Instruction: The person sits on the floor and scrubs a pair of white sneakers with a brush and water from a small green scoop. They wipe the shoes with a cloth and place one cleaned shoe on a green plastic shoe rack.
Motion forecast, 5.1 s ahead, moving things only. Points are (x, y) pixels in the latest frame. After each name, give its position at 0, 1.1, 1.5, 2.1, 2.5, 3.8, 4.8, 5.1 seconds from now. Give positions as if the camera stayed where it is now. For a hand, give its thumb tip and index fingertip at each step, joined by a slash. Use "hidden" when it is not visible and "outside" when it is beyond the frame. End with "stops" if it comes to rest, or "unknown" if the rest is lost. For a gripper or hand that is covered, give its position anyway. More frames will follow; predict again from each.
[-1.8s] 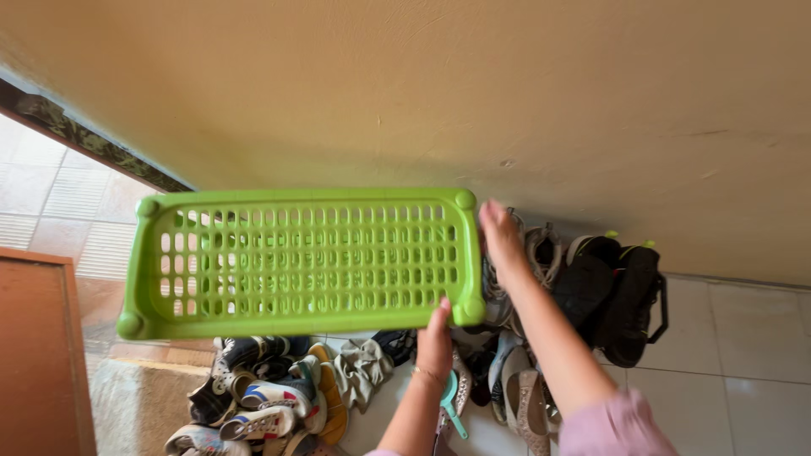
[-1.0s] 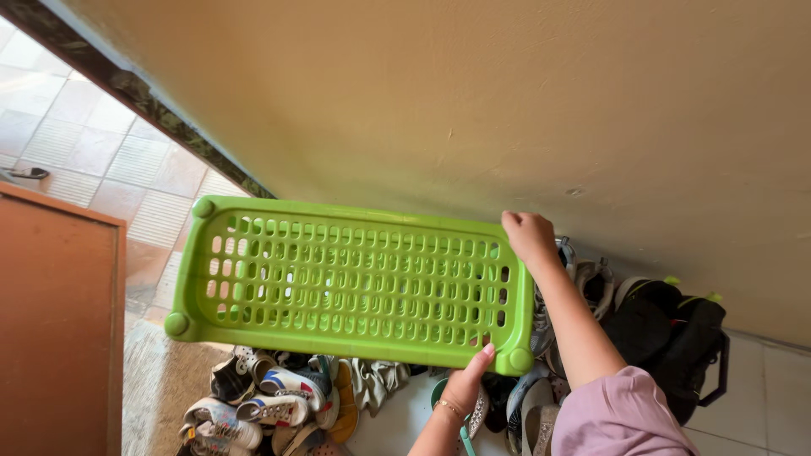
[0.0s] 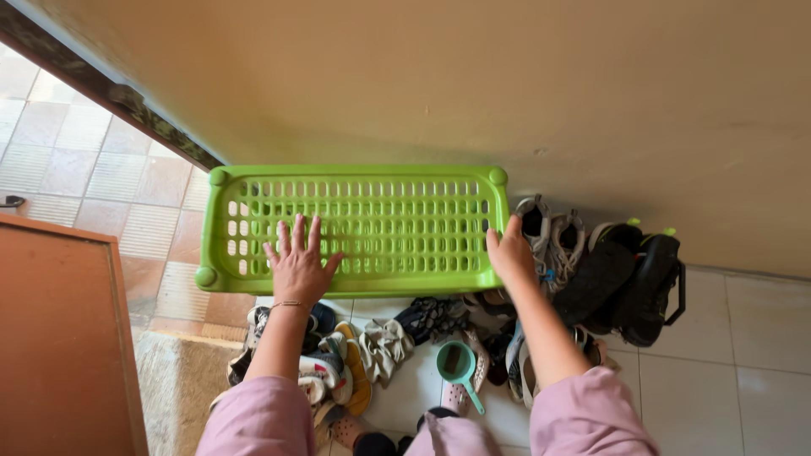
green plastic shoe rack: (355, 231) (373, 231) (377, 232) (371, 224) (379, 218) (397, 210) stops
left hand: (342, 253)/(315, 219) (337, 242)/(318, 206) (339, 241)/(320, 203) (338, 238)/(317, 201) (356, 276)/(342, 240) (343, 376)/(324, 339) (311, 438)/(312, 418) (318, 431)/(316, 415)
right hand: (493, 231)/(509, 222) (499, 236)/(513, 234) (501, 235)/(514, 233) (500, 224)/(517, 215) (495, 224)/(504, 212) (485, 394)/(484, 394) (466, 388)/(470, 384) (458, 378)/(463, 371)

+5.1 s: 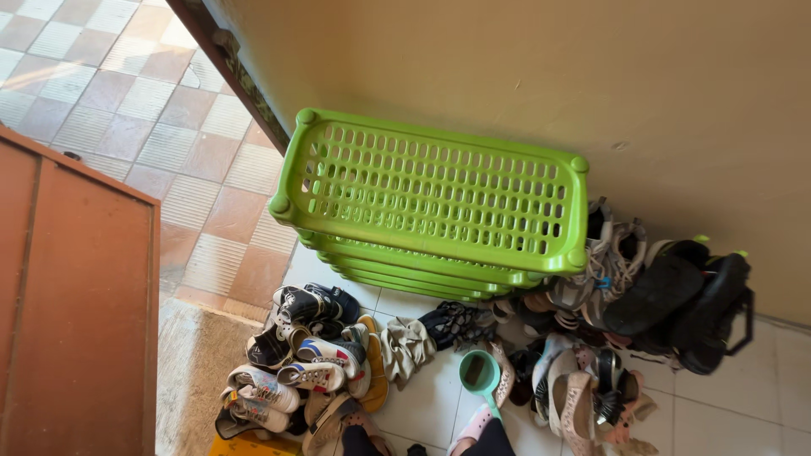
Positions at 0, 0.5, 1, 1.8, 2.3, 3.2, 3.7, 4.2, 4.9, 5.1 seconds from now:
white sneaker with red and blue patches: (312, 376) (312, 376) (312, 376) (346, 376) (349, 370) (507, 404) (516, 415) (513, 414) (476, 372) (473, 366)
small green water scoop: (479, 374) (479, 374) (479, 374) (479, 374) (479, 374) (479, 374) (479, 374) (479, 374) (506, 351) (500, 346)
left hand: (349, 424)/(347, 408) (371, 325)/(365, 313) (377, 319)/(368, 304) (318, 344)/(306, 351) (328, 343)/(311, 351) (465, 360)/(469, 357) (461, 362)/(466, 352) (470, 359)/(477, 344) (460, 364)/(456, 369) (454, 363)/(453, 364)
right hand: (502, 387)/(506, 381) (442, 319)/(442, 306) (428, 306)/(425, 294) (490, 344)/(488, 332) (516, 347)/(518, 334) (515, 345)/(504, 334) (512, 353)/(510, 339) (522, 354)/(514, 342) (526, 348)/(528, 347) (518, 341)/(520, 340)

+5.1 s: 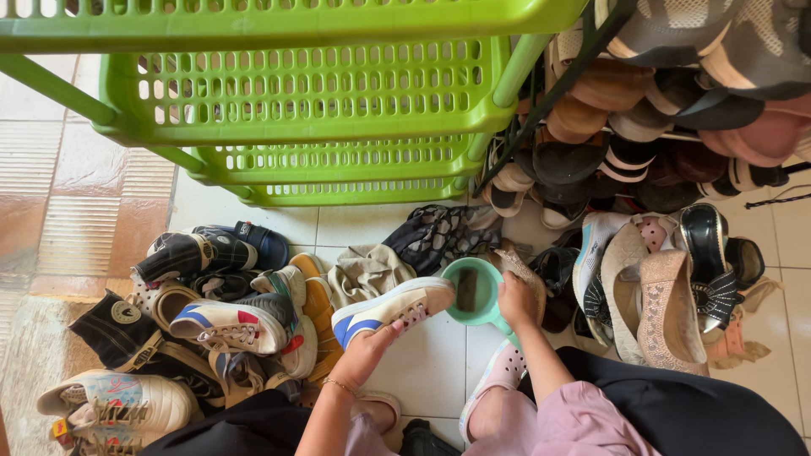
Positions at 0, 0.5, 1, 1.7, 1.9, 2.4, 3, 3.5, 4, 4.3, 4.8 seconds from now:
white sneaker with red and blue patches: (393, 310) (371, 314) (363, 328) (353, 319) (363, 321) (349, 335) (400, 305) (411, 276) (424, 296) (422, 289) (436, 312)
small green water scoop: (474, 291) (440, 280) (434, 297) stops
small dark scrub brush: (466, 290) (466, 290) (441, 282) (446, 264) (437, 277) (448, 284) (440, 294) (457, 296) (429, 260) (424, 267) (428, 242)
left hand: (397, 324)/(401, 327) (382, 329)/(384, 317) (388, 336)/(387, 327) (385, 314)/(375, 330) (395, 322)/(383, 328) (385, 335)/(372, 342) (394, 298)/(386, 291) (403, 263)/(398, 256) (406, 262)/(416, 258) (398, 255)/(410, 268) (416, 271)/(423, 275)
right hand: (501, 283)/(505, 282) (463, 269)/(471, 258) (432, 289)/(440, 276) (451, 276)/(454, 244) (438, 289)/(440, 254) (451, 295)/(456, 266) (433, 311)/(434, 270) (462, 303)/(464, 273) (430, 264)/(433, 241) (425, 276)/(425, 252) (432, 247)/(436, 228)

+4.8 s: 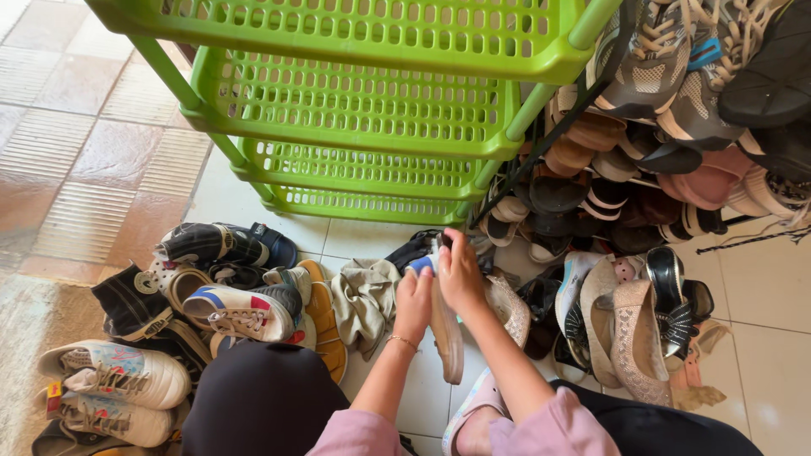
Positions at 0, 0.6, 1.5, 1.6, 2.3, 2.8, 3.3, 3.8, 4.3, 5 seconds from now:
white sneaker with red and blue patches: (441, 310) (440, 318) (424, 295) (427, 288) (440, 294) (440, 285) (442, 295) (432, 288) (422, 271) (429, 268)
small dark scrub brush: (444, 243) (447, 239) (438, 264) (441, 274) (459, 298) (458, 249) (460, 299) (459, 249) (472, 280) (470, 289)
left hand: (426, 271)/(431, 276) (435, 279)/(443, 278) (394, 255)/(421, 257) (410, 262)/(426, 267) (423, 273)/(436, 280) (453, 281)/(451, 297) (431, 276)/(440, 284) (442, 273)/(443, 287) (455, 300)/(445, 306) (423, 269)/(437, 260)
right hand: (444, 250)/(448, 234) (449, 240)/(452, 227) (442, 276)/(439, 253) (444, 282)/(442, 257) (457, 310)/(459, 279) (467, 245)/(464, 230) (457, 306)/(460, 277) (464, 257)/(466, 238) (472, 262)/(460, 258) (456, 300)/(467, 268)

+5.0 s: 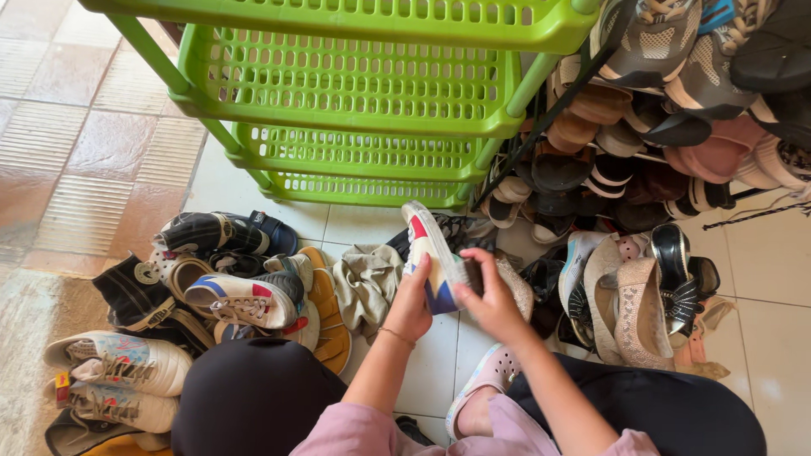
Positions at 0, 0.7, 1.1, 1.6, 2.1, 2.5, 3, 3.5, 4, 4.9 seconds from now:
white sneaker with red and blue patches: (431, 256) (435, 263) (442, 276) (441, 275) (421, 272) (419, 282) (445, 293) (444, 301) (444, 312) (430, 318)
small dark scrub brush: (471, 275) (461, 245) (462, 234) (464, 244) (450, 274) (452, 299) (462, 229) (463, 239) (460, 238) (452, 266)
left hand: (424, 257)/(438, 248) (432, 269)/(448, 265) (439, 281)/(449, 269) (441, 281)/(449, 273) (417, 269)/(426, 263) (412, 274)/(423, 269) (448, 302)/(456, 295) (451, 319)/(456, 308) (448, 331)/(453, 320) (433, 328)/(440, 319)
right hand: (458, 287)/(468, 254) (463, 247)/(464, 237) (467, 235)/(467, 225) (466, 241)/(467, 234) (449, 278)/(451, 267) (453, 304)/(453, 284) (471, 220)/(468, 220) (473, 225)/(469, 223) (467, 222)/(465, 224) (459, 262)/(458, 258)

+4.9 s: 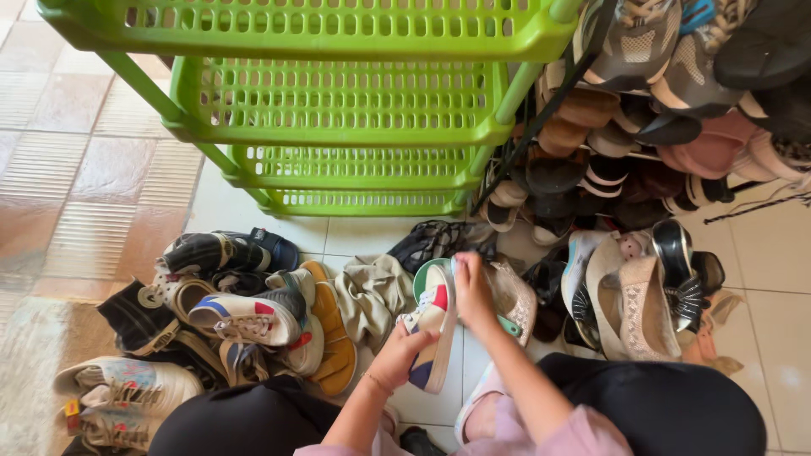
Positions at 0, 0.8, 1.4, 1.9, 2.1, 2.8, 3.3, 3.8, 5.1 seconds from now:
white sneaker with red and blue patches: (432, 324) (394, 306) (396, 301) (394, 298) (393, 299) (406, 287) (414, 296) (401, 297) (382, 297)
small dark scrub brush: (454, 270) (447, 282) (450, 279) (450, 281) (459, 282) (446, 314) (433, 278) (451, 260) (473, 253)
left hand: (436, 334)/(443, 325) (390, 315)/(402, 305) (407, 314)/(411, 303) (402, 305)/(408, 297) (403, 308)/(408, 298) (403, 280)/(412, 277) (408, 293)/(422, 284) (410, 302)/(415, 302) (427, 312)/(408, 326)
right hand: (461, 265)/(460, 261) (449, 293)/(455, 274) (453, 292)/(453, 271) (455, 293)/(458, 274) (465, 284)/(468, 271) (447, 325)/(443, 286) (436, 297)/(434, 266) (461, 255)/(454, 248) (472, 240)/(473, 242)

